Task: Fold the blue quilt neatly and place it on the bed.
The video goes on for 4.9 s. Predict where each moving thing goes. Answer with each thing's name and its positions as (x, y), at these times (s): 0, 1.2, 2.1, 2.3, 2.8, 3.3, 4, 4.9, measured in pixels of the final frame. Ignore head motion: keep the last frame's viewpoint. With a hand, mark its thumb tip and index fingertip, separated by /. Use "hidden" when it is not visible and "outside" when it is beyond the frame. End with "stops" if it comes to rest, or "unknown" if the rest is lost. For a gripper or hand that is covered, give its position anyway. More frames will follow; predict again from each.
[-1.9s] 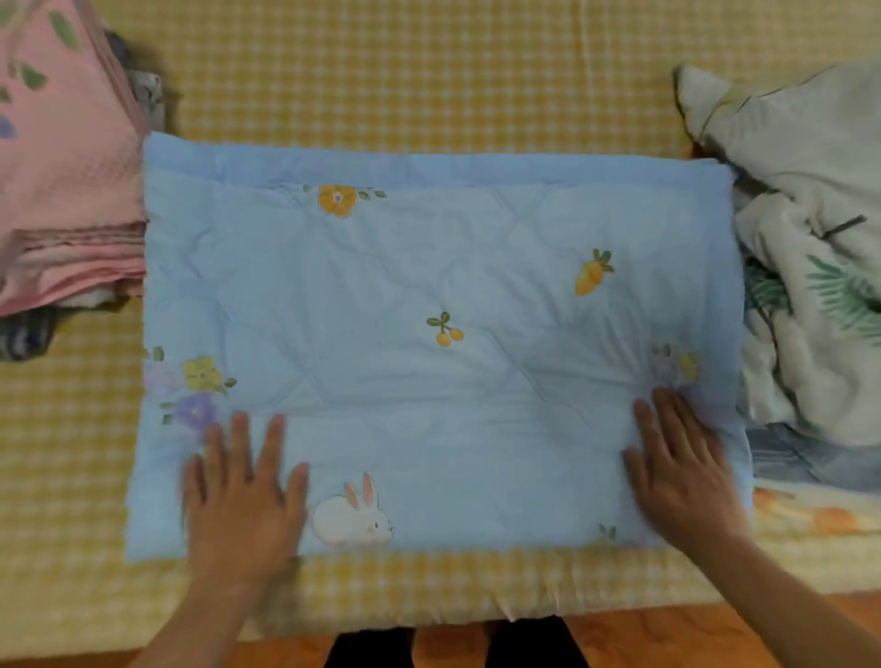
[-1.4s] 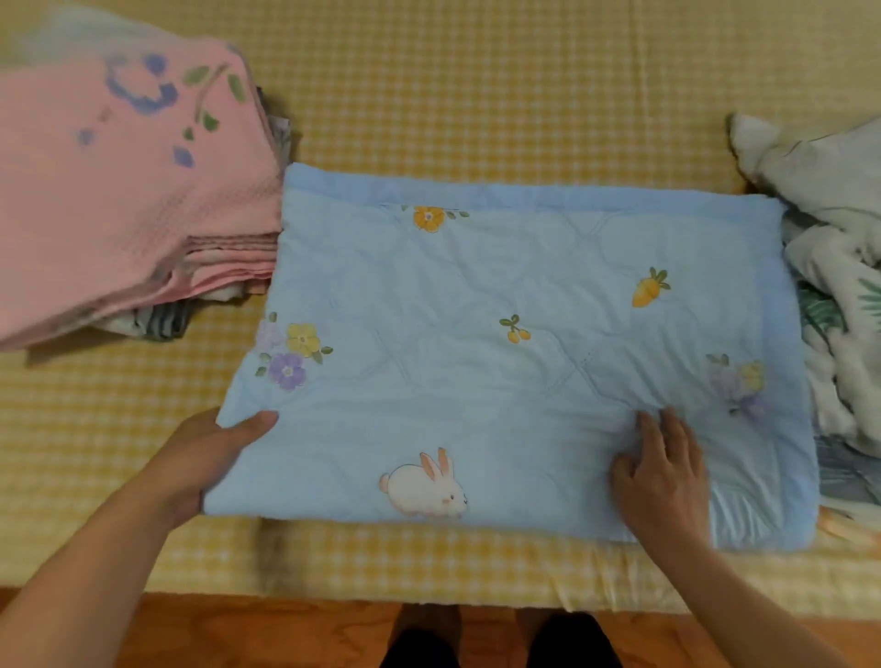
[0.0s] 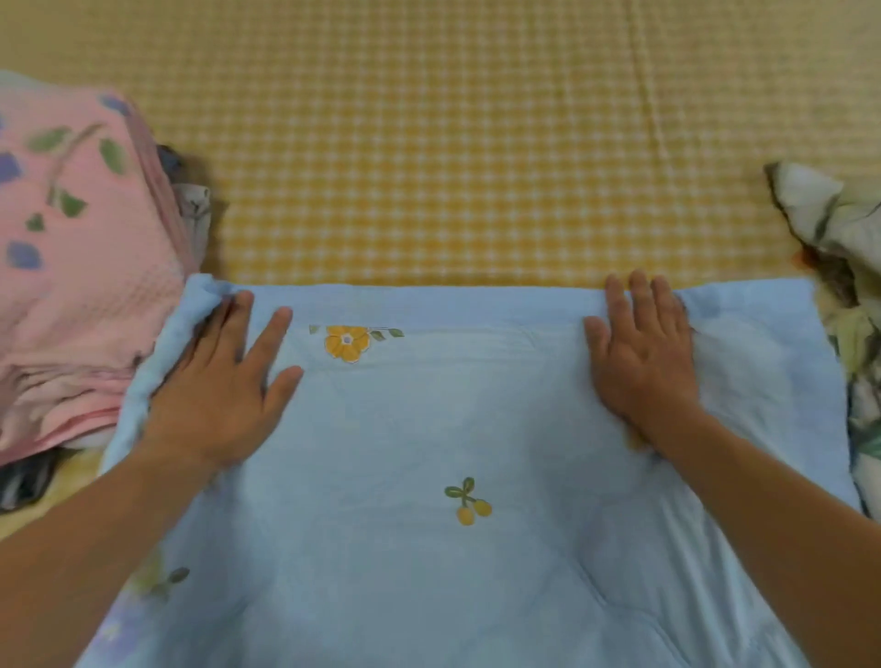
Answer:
light blue quilt: (468, 510) (466, 581) (753, 589) (766, 564) (726, 547) (718, 558) (358, 539) (354, 586)
left hand: (288, 365)/(270, 311) outside (737, 663)/(692, 556) (726, 642)/(670, 538) (725, 651)/(672, 552) outside outside/(247, 655) outside
right hand: (600, 317)/(623, 281) outside (843, 415)/(813, 393) (876, 383)/outside (754, 378)/(761, 322) (803, 538)/(810, 482) outside (600, 571)/(547, 543)

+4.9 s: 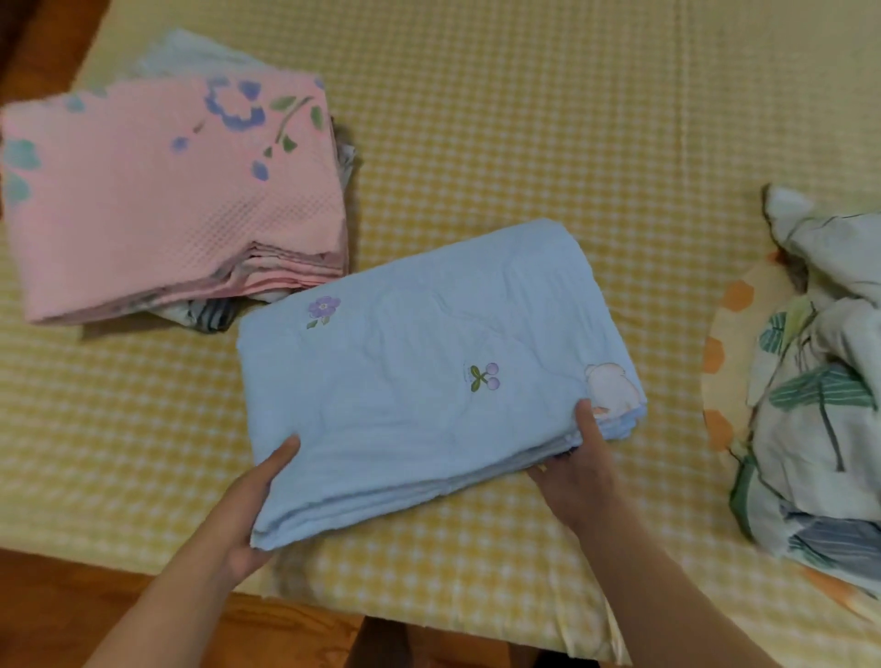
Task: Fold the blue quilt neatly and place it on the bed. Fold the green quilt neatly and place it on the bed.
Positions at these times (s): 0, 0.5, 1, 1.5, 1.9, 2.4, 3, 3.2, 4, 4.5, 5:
light blue quilt: (434, 379) (427, 402) hidden hidden hidden hidden hidden hidden hidden hidden hidden
green quilt with white leaf-print side: (823, 393) (823, 393) (823, 393) (823, 393) (823, 393) (823, 393) (854, 394) (852, 388) (731, 208) (878, 163) (714, 368)
left hand: (307, 441)/(331, 452) (308, 506)/(336, 497) unknown
right hand: (579, 401)/(548, 397) (580, 402)/(552, 393) (453, 148)/(430, 115) (332, 370)/(317, 377) (804, 516)/(769, 504) outside outside unknown

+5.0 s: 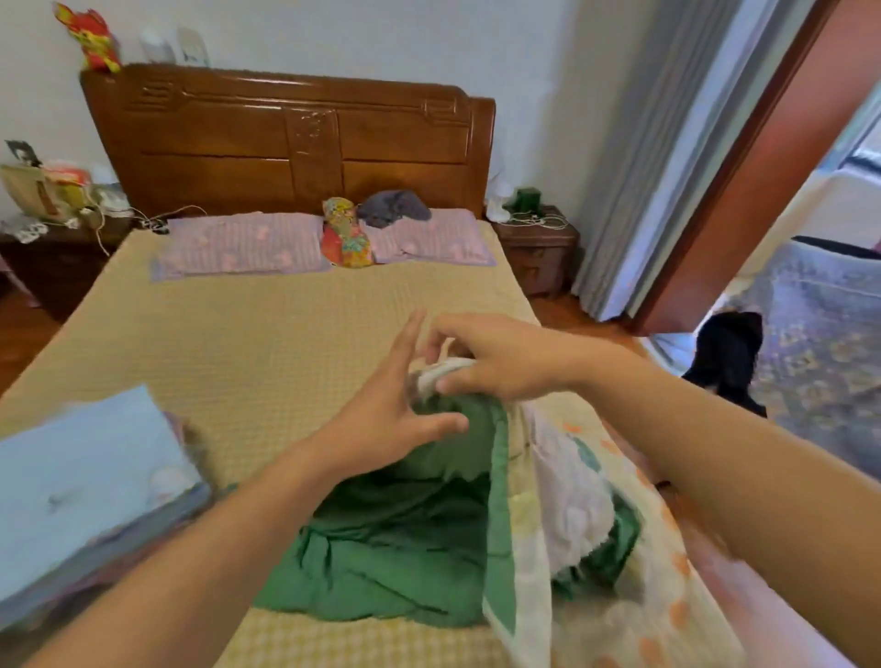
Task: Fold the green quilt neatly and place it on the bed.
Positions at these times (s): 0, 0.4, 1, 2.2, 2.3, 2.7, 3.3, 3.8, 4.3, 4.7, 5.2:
green quilt with white leaf-print side: (447, 523) (438, 527) (431, 527) (454, 467) (445, 478) (385, 488) (387, 521) (457, 545) (430, 546) (441, 539) (506, 505)
left hand: (465, 424)/(433, 320) (351, 343)/(364, 358) (341, 429)/(321, 352) (464, 359)/(443, 290) (455, 353)/(460, 327) (280, 297)/(295, 295) (369, 342)/(379, 343) (393, 545)/(388, 504) (437, 458)/(423, 426) (480, 475)/(476, 466) (486, 476)/(500, 438)
right hand: (440, 383)/(435, 361) (461, 549)/(479, 538) (503, 447)/(495, 441) (461, 203)/(439, 202) (420, 242)/(407, 231) (542, 356)/(536, 355) (373, 461)/(378, 433) (552, 415)/(548, 415) (438, 422)/(430, 383) (459, 518)/(463, 463) (566, 324)/(560, 319)

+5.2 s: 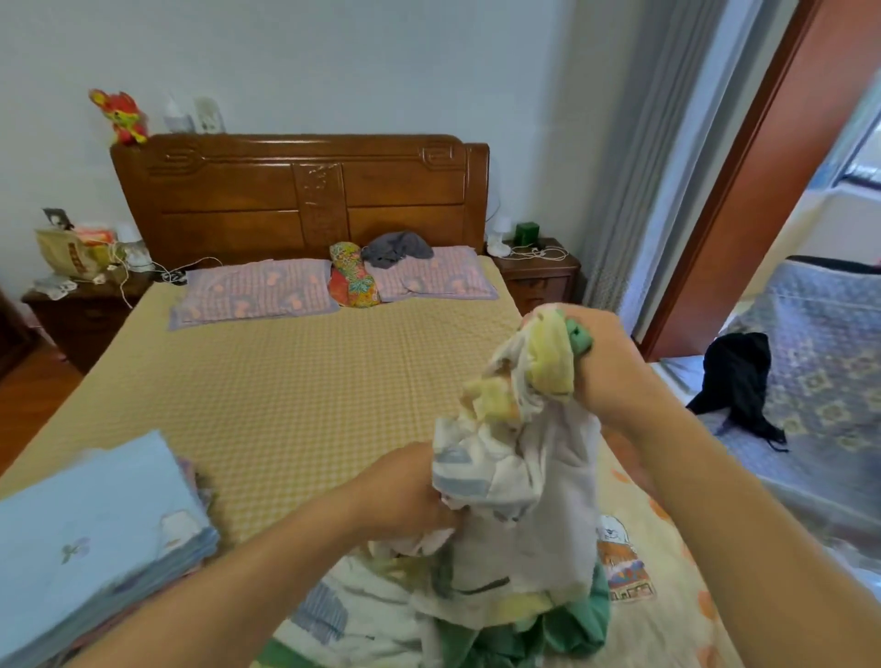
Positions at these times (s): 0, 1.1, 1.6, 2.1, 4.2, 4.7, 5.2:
green quilt with white leaf-print side: (489, 537) (423, 665) (367, 411) (284, 31) (323, 48) (350, 302) (414, 431)
left hand: (471, 509)/(485, 471) outside unknown
right hand: (537, 357)/(530, 354) outside/(611, 654) unknown

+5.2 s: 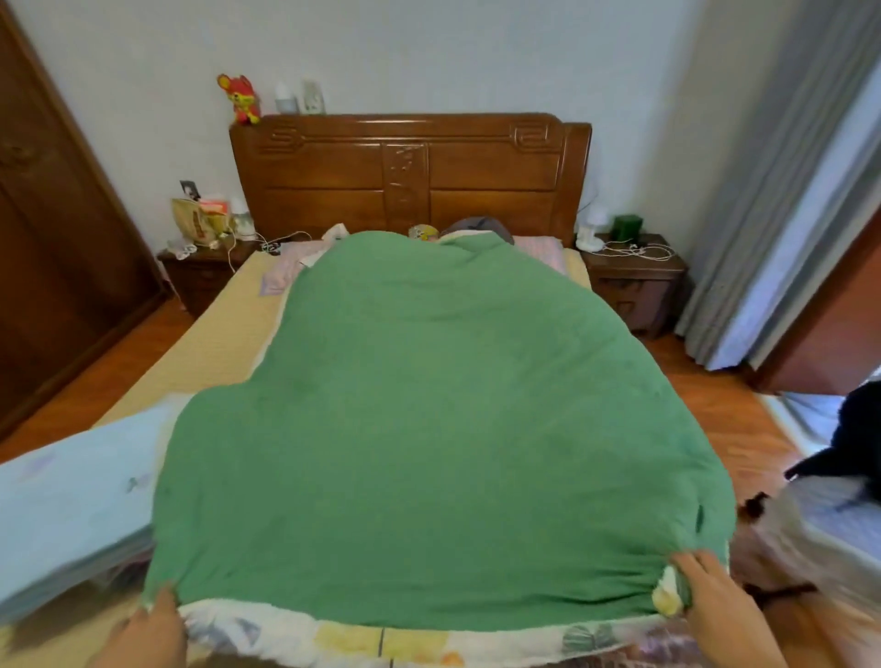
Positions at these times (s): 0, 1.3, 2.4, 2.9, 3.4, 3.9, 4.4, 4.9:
green quilt with white leaf-print side: (440, 434) (417, 532) (315, 533) (275, 519) (382, 558) (479, 555) (503, 585) (446, 532)
left hand: (161, 588)/(159, 576) outside (27, 651)/(39, 646) outside outside outside outside outside
right hand: (688, 634)/(666, 571) outside outside outside outside outside outside outside

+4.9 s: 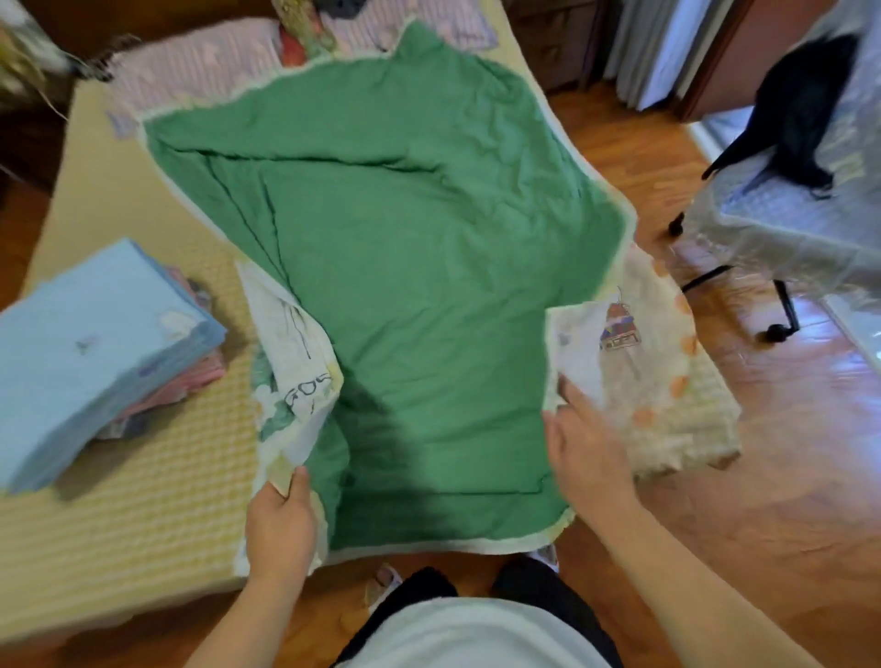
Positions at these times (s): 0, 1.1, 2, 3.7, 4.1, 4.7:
green quilt with white leaf-print side: (413, 282) (369, 298) (270, 283) (299, 202) (313, 154) (361, 165)
left hand: (300, 463)/(314, 478) (186, 512)/(200, 504) (172, 479)/(186, 507) unknown
right hand: (556, 411)/(552, 413) (453, 447)/(458, 463) (201, 480)/(201, 438) (139, 289)/(194, 194) (205, 364)/(326, 299) (487, 285)/(487, 282)

